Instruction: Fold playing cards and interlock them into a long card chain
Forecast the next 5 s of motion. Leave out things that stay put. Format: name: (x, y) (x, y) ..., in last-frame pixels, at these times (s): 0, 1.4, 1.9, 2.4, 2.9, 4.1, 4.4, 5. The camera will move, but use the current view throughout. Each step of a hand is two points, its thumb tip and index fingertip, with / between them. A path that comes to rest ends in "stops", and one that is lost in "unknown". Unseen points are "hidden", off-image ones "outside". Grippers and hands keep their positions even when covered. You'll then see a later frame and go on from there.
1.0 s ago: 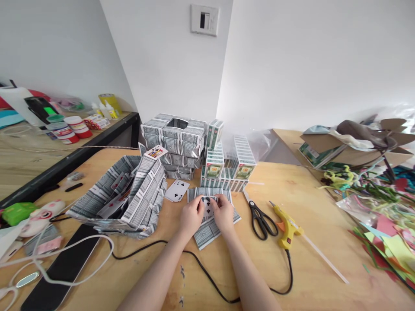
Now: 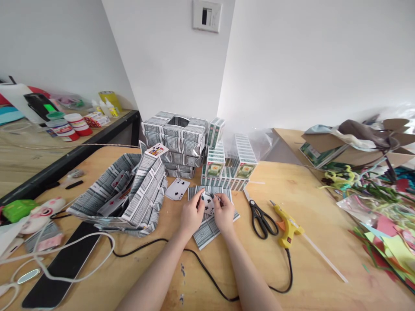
folded pair of playing cards: (208, 205) (207, 202) (206, 202) (205, 203) (205, 206) (202, 205) (202, 203) (201, 198)
right hand: (216, 197)/(214, 198) (215, 196)/(214, 198) (215, 195)/(212, 195) (214, 196)/(209, 195) (212, 197)/(208, 191) (209, 198)/(204, 193) (207, 201)/(204, 197) (209, 198)/(210, 199)

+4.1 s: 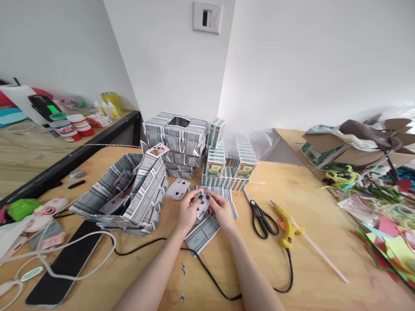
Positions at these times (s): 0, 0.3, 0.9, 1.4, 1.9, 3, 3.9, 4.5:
folded pair of playing cards: (202, 205) (203, 202) (202, 198) (203, 199) (203, 193) (203, 197) (205, 202) (204, 203)
right hand: (209, 198)/(204, 193) (207, 200)/(205, 196) (210, 197)/(210, 199) (212, 195)/(209, 198) (207, 200)/(211, 201) (208, 199)/(208, 195) (211, 199)/(210, 197) (210, 200)/(209, 198)

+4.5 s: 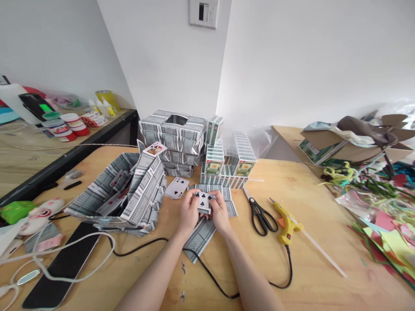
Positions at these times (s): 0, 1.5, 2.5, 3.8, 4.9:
short chain of interlocked cards: (202, 237) (200, 241) (202, 236) (202, 236) (209, 225)
left hand: (198, 198)/(200, 193) (196, 200)/(200, 203) (204, 197)/(208, 198) (204, 197)/(206, 198) (201, 198)/(204, 195)
right hand: (209, 199)/(208, 197) (205, 201)/(202, 207) (207, 200)/(205, 206) (206, 205)/(201, 204) (213, 197)/(208, 195)

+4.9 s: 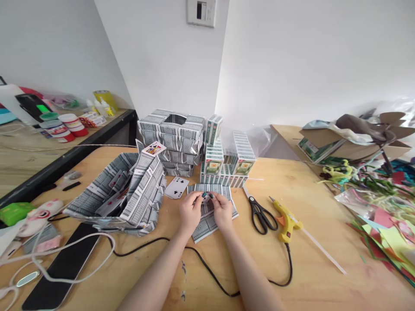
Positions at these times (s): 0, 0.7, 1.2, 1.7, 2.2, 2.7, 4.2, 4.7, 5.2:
short chain of interlocked cards: (209, 225) (209, 225) (209, 225) (209, 225) (209, 225) (209, 225) (204, 235) (208, 232) (208, 232)
left hand: (201, 197)/(204, 195) (198, 195)/(201, 192) (198, 196)/(201, 192) (196, 195)/(199, 190) (202, 198)/(204, 188) (201, 200)/(205, 190) (199, 195)/(201, 194) (199, 196)/(203, 190) (192, 193)/(191, 187)

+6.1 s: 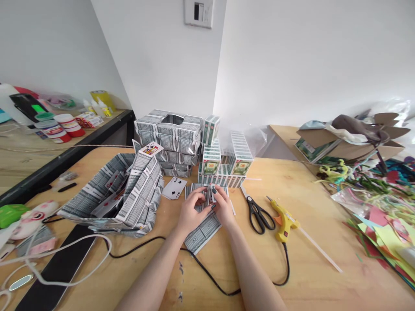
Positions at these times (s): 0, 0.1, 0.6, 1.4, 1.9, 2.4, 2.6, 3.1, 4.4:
left hand: (209, 206)/(207, 203) (209, 208)/(207, 205) (206, 208)/(205, 207) (205, 209)/(204, 207) (207, 208)/(206, 207) (205, 199)/(206, 203) (205, 199)/(204, 202) (205, 201)/(201, 186) (197, 203)/(206, 189)
right hand: (215, 192)/(212, 186) (214, 193)/(212, 186) (211, 196)/(209, 188) (208, 198)/(207, 192) (210, 198)/(210, 191) (207, 204)/(214, 181) (204, 207)/(207, 188) (212, 196)/(210, 187) (209, 195)/(209, 198)

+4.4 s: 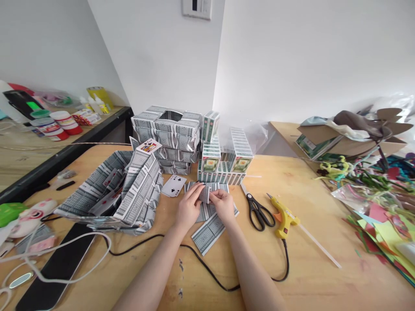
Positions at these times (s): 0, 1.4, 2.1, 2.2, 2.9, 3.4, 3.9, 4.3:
folded pair of playing cards: (206, 195) (204, 198) (202, 201) (201, 200) (206, 198) (217, 188) (216, 190) (221, 189)
flat black-suit playing card: (173, 186) (173, 186) (173, 186) (173, 186) (173, 186) (174, 184) (174, 185) (204, 191)
left hand: (197, 201)/(206, 186) (199, 194)/(199, 193) (197, 193)/(197, 201) (196, 193)/(197, 200) (200, 194)/(200, 204) (183, 194)/(181, 180) (179, 193)/(178, 184) (196, 199)/(205, 195)
right hand: (209, 193)/(209, 196) (202, 201)/(205, 194) (205, 196)/(204, 197) (207, 195)/(205, 195) (212, 194)/(208, 190) (214, 191)/(221, 181) (218, 189)/(217, 184) (211, 191)/(207, 201)

